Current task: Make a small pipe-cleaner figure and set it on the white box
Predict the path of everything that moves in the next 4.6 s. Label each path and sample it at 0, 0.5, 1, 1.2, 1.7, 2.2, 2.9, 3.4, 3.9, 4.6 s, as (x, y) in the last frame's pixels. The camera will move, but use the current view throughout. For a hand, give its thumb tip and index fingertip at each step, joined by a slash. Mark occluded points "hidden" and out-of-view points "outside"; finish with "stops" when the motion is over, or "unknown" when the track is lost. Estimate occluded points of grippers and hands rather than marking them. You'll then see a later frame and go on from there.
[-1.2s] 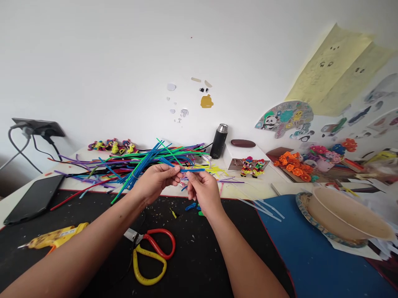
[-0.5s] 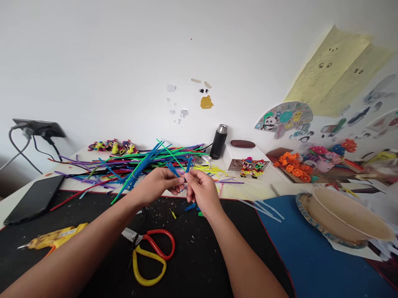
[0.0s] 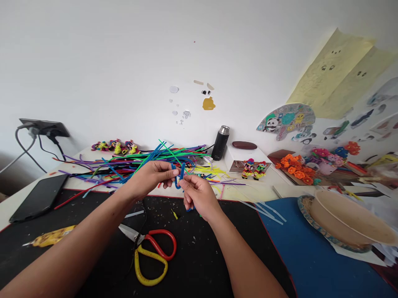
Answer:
left hand: (183, 174)/(173, 182) (183, 180)/(174, 186) (182, 175)/(175, 180) (182, 169)/(175, 175) (182, 166)/(176, 173) (182, 166)/(177, 171) (178, 169)/(178, 167) (175, 167)/(173, 169) (174, 166)/(170, 170) (182, 175)/(185, 173)
right hand: (180, 179)/(180, 185) (175, 185)/(177, 192) (177, 182)/(179, 189) (179, 178)/(179, 185) (181, 176)/(177, 191) (182, 176)/(180, 193) (186, 174)/(188, 193) (186, 175)/(188, 195) (185, 175)/(188, 194) (188, 174)/(190, 191)

